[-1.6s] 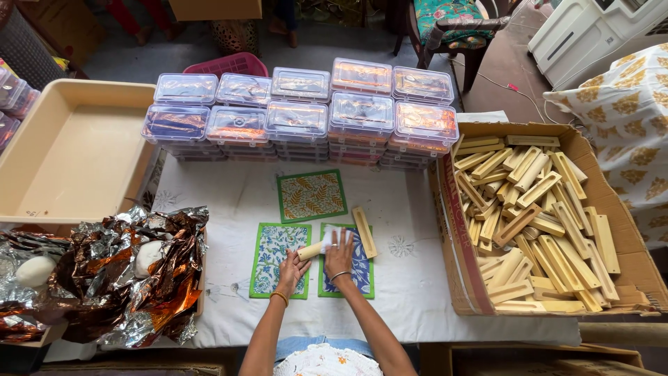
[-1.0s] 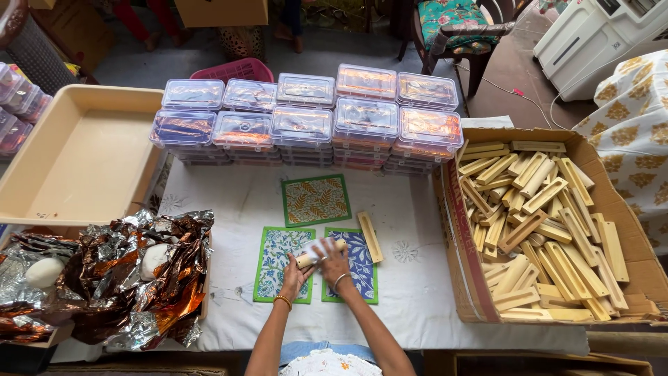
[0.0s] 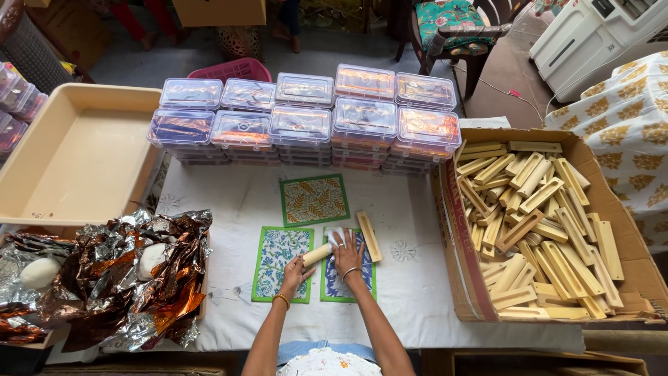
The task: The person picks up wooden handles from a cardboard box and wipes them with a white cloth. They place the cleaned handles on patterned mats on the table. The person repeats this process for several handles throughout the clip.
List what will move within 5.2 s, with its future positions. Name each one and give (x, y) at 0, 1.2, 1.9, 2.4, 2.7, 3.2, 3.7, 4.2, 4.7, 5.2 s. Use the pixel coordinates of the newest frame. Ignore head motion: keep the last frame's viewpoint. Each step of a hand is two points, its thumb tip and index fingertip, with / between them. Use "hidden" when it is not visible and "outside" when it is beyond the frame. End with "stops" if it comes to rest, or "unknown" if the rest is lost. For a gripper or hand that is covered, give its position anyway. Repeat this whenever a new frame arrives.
white wiping cloth: (337, 238) (333, 244) (339, 242) (302, 258) (320, 253) (307, 257) (335, 243) (310, 254) (330, 246) (316, 254)
left hand: (300, 253)/(310, 251) (284, 250)/(308, 250) (300, 253)/(308, 250) (292, 251)/(304, 249) (300, 252)/(308, 251) (293, 251)/(305, 248) (313, 259)/(314, 253) (309, 264)/(308, 256) stops
right hand: (333, 247)/(332, 231) (327, 250)/(329, 234) (336, 247)/(333, 232) (304, 271)/(296, 251) (321, 259)/(314, 240) (309, 265)/(301, 248) (334, 249)/(330, 238) (309, 265)/(303, 250) (329, 248)/(324, 239) (318, 261)/(312, 245)

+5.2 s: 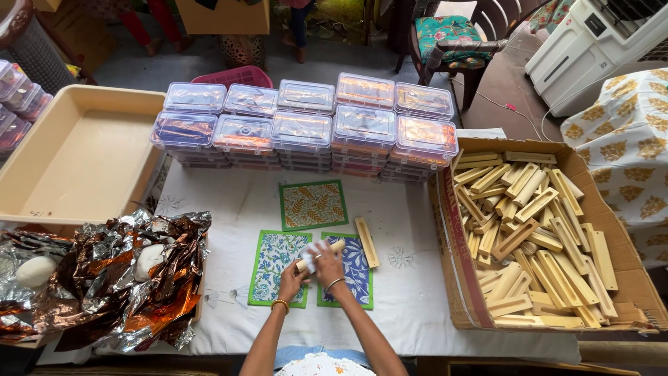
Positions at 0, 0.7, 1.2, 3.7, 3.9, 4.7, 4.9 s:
white wiping cloth: (311, 258) (311, 258) (301, 263) (318, 255) (319, 254) (341, 247) (335, 250)
right hand: (313, 265)/(308, 249) (315, 266)/(306, 248) (307, 271)/(297, 253) (319, 266)/(320, 248) (320, 266)/(321, 249) (344, 246)/(353, 240) (338, 254)/(340, 243)

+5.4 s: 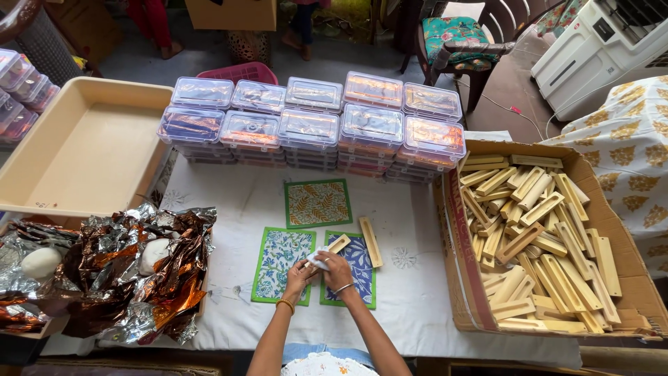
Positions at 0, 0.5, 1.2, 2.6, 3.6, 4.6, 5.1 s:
white wiping cloth: (318, 261) (309, 262) (333, 247) (341, 240) (339, 246) (344, 242) (315, 256)
right hand: (322, 269)/(316, 257) (314, 267)/(310, 257) (336, 254)/(332, 248) (344, 248)/(339, 240) (348, 251)/(339, 246) (350, 251)/(352, 241) (320, 269)/(311, 251)

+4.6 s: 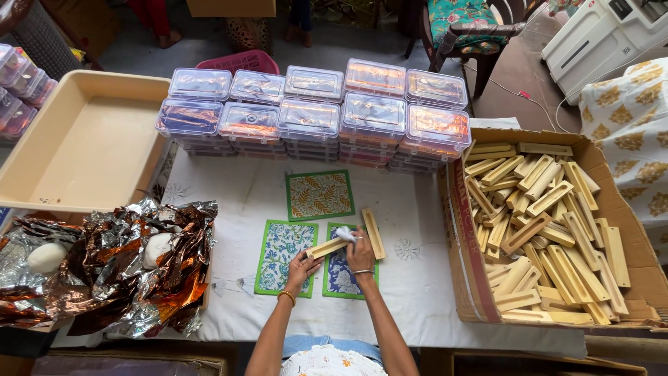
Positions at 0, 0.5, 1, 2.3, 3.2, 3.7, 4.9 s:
pale slotted wooden handle: (330, 247) (333, 242) (332, 241) (329, 246) (337, 222) (350, 250) (352, 260)
white wiping cloth: (345, 234) (316, 249) (310, 250) (339, 227) (338, 228) (361, 234) (374, 241)
left hand: (313, 254)/(314, 246) (303, 250)/(313, 248) (296, 245)/(314, 247) (320, 249)/(318, 250) (329, 235)/(333, 245) (342, 254)/(344, 262) (340, 264)/(342, 277)
right hand: (352, 242)/(353, 233) (322, 261)/(312, 243) (312, 261)/(308, 243) (340, 233)/(335, 220) (348, 230)/(330, 234) (355, 230)/(352, 231) (376, 224)/(370, 239)

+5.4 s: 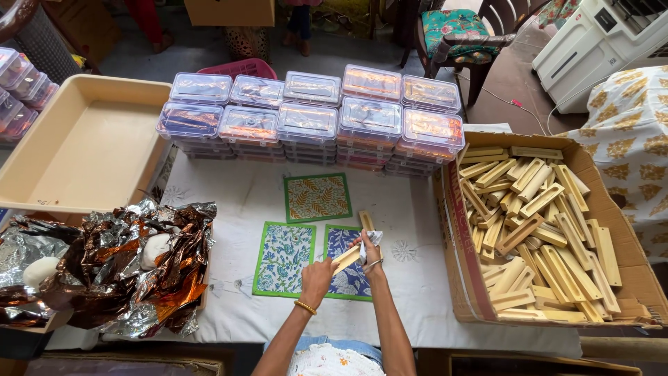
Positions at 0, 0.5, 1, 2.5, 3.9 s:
pale slotted wooden handle: (348, 258) (354, 249) (341, 243) (344, 260) (341, 249)
white wiping cloth: (371, 241) (363, 231) (334, 241) (358, 239) (343, 245)
left hand: (338, 262)/(329, 267) (343, 257)/(338, 262) (329, 257)/(325, 260) (335, 265)/(339, 278) (332, 262)/(337, 275)
right hand: (364, 229)/(360, 239) (371, 232)/(357, 228) (344, 235)/(331, 237) (353, 231)/(352, 234) (337, 235)/(334, 236)

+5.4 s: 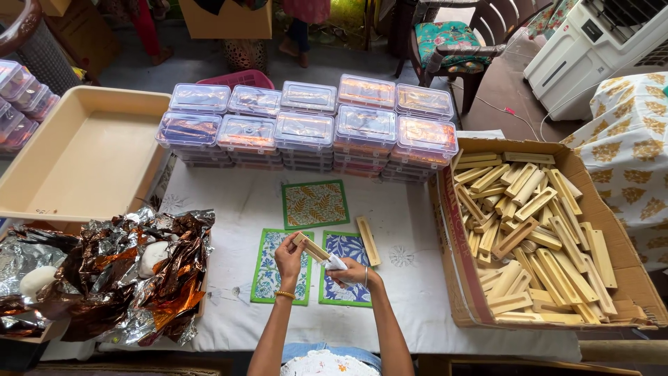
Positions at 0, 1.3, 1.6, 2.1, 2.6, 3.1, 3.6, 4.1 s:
pale slotted wooden handle: (316, 252) (319, 258) (313, 258) (309, 254) (333, 263) (334, 266) (339, 241) (347, 264)
white wiping cloth: (336, 265) (334, 281) (319, 269) (328, 264) (350, 249) (353, 253) (335, 249) (361, 244)
left hand: (305, 239)/(300, 231) (313, 247)/(313, 238) (305, 245)/(303, 238) (296, 241)/(292, 233) (320, 268)/(323, 274) (318, 267)/(317, 274) (334, 261)/(338, 273) (340, 269)/(337, 287)
right hand: (327, 274)/(328, 275) (322, 288)/(323, 287) (307, 280)/(313, 276) (314, 267)/(316, 273) (336, 246)/(349, 243) (342, 242)/(349, 248) (335, 244)/(325, 246) (359, 236)/(350, 239)

